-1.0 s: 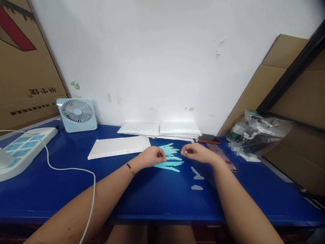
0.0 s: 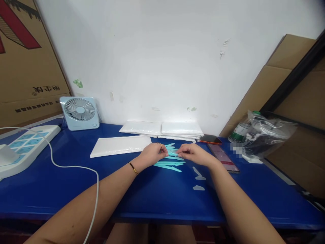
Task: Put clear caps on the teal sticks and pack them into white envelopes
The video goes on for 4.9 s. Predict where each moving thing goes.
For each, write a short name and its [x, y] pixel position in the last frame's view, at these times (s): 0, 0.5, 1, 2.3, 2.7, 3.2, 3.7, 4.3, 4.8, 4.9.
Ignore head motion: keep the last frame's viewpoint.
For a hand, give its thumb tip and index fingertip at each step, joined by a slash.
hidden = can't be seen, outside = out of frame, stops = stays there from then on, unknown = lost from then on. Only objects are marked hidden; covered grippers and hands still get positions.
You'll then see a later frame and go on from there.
bunch of teal sticks: [171, 156] [171, 156] [171, 156] [171, 156] [171, 156] [171, 156] [171, 156] [164, 155] [168, 157] [170, 148]
clear cap: [197, 171] [197, 171] [183, 160] hidden hidden hidden hidden hidden hidden hidden
clear cap: [200, 178] [200, 178] [200, 178] [183, 162] [178, 161] hidden hidden hidden hidden hidden
clear cap: [199, 188] [199, 188] [199, 188] [199, 188] [199, 188] [196, 188] [180, 168] hidden hidden hidden
left hand: [168, 155]/[166, 156] [167, 164]/[166, 162] [164, 158]/[164, 160] [170, 169]/[171, 164] [170, 176]/[175, 164] [166, 169]/[163, 168] [167, 167]/[165, 166] [164, 161]/[161, 148] [167, 160]/[167, 155] [171, 153]/[170, 151]
right hand: [179, 155]/[176, 156] [198, 173]/[197, 169] [188, 163]/[187, 162] [185, 163]/[183, 162] [182, 161]/[178, 161] [202, 195]/[197, 183] [185, 167]/[181, 168] [172, 167]/[166, 147] [177, 159]/[173, 155] [173, 155]/[170, 142]

